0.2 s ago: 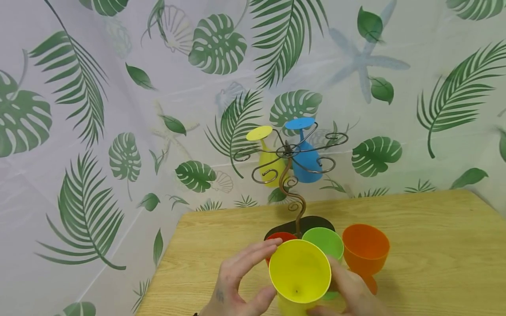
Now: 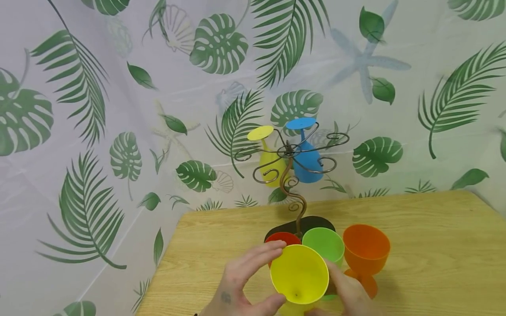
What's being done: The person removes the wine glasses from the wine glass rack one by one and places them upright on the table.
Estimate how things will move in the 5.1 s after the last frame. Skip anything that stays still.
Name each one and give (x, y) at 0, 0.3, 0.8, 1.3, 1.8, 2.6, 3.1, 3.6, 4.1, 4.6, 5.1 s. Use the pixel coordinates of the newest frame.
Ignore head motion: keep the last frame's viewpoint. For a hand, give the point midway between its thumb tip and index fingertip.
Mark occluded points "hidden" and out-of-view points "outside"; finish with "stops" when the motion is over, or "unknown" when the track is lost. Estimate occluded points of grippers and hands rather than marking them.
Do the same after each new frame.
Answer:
yellow plastic wine glass: (300, 279) (296, 284) (292, 288) (291, 289) (288, 280) stops
left hand: (290, 261) (299, 268) (301, 269) (301, 269) (300, 271) (266, 209) (268, 181) (270, 167) (276, 160) stops
right hand: (309, 274) (307, 279) (305, 281) (303, 281) (313, 285) (309, 273) (309, 263) (313, 269) (314, 275) (309, 279) (307, 279)

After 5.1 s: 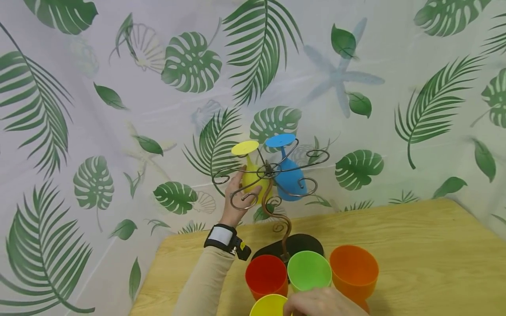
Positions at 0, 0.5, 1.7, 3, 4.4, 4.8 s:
yellow plastic wine glass: (255, 182) (256, 182) (247, 196) (226, 217) (246, 250) (263, 262)
left hand: (261, 174) (261, 174) (252, 186) (233, 204) (250, 228) (268, 236)
right hand: (291, 309) (296, 308) (296, 299) (293, 302) (293, 273) (296, 265)

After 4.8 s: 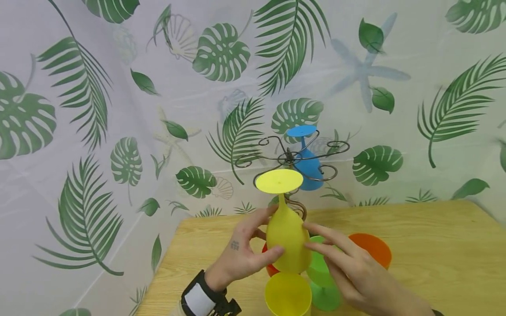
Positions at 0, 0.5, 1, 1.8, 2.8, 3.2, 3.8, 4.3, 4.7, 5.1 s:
yellow plastic wine glass: (288, 237) (301, 257) (303, 269) (309, 277) (342, 280) (341, 289) (340, 296) (339, 297) stops
left hand: (288, 218) (300, 228) (307, 236) (301, 239) (315, 245) (325, 268) (328, 276) stops
right hand: (315, 245) (322, 250) (315, 280) (322, 274) (350, 272) (347, 281) (344, 288) stops

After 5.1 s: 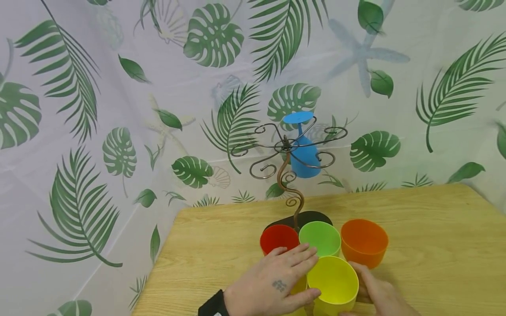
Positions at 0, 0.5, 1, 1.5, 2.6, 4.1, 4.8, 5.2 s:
left hand: (322, 264) (322, 263) (322, 262) (315, 242) (302, 224) (297, 229) (293, 229) (289, 226)
right hand: (339, 275) (345, 279) (365, 258) (361, 208) (324, 153) (313, 146) (300, 149) (304, 144)

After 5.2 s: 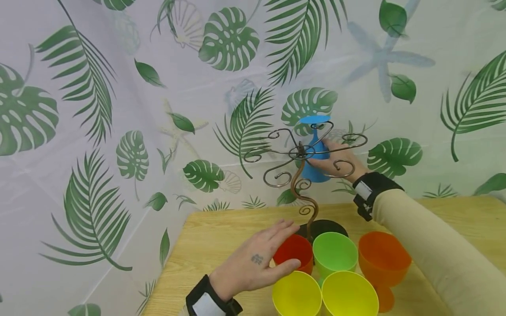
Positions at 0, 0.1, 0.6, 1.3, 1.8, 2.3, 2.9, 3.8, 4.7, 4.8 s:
blue plastic wine glass: (317, 160) (318, 159) (330, 160) (344, 168) (360, 177) (377, 191) (376, 218) (356, 247) (340, 248) (340, 249)
left hand: (304, 236) (304, 236) (307, 240) (314, 230) (333, 227) (328, 227) (337, 229) (345, 242) (334, 238) (334, 238)
right hand: (319, 149) (320, 148) (331, 149) (345, 157) (360, 164) (376, 177) (375, 201) (355, 228) (364, 229) (366, 231)

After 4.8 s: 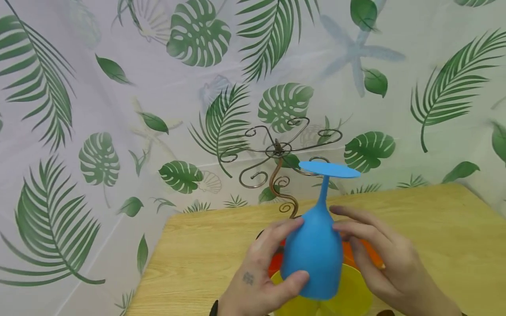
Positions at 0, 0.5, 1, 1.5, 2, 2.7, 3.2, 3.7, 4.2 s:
blue plastic wine glass: (314, 249) (317, 263) (318, 265) (326, 263) (345, 262) (386, 269) (393, 269) (392, 284) hidden
left hand: (310, 237) (310, 236) (302, 234) (303, 235) (307, 238) (351, 252) (363, 256) (370, 270) unknown
right hand: (339, 229) (329, 251) (317, 283) (328, 272) (352, 261) (390, 265) (390, 266) (390, 274) unknown

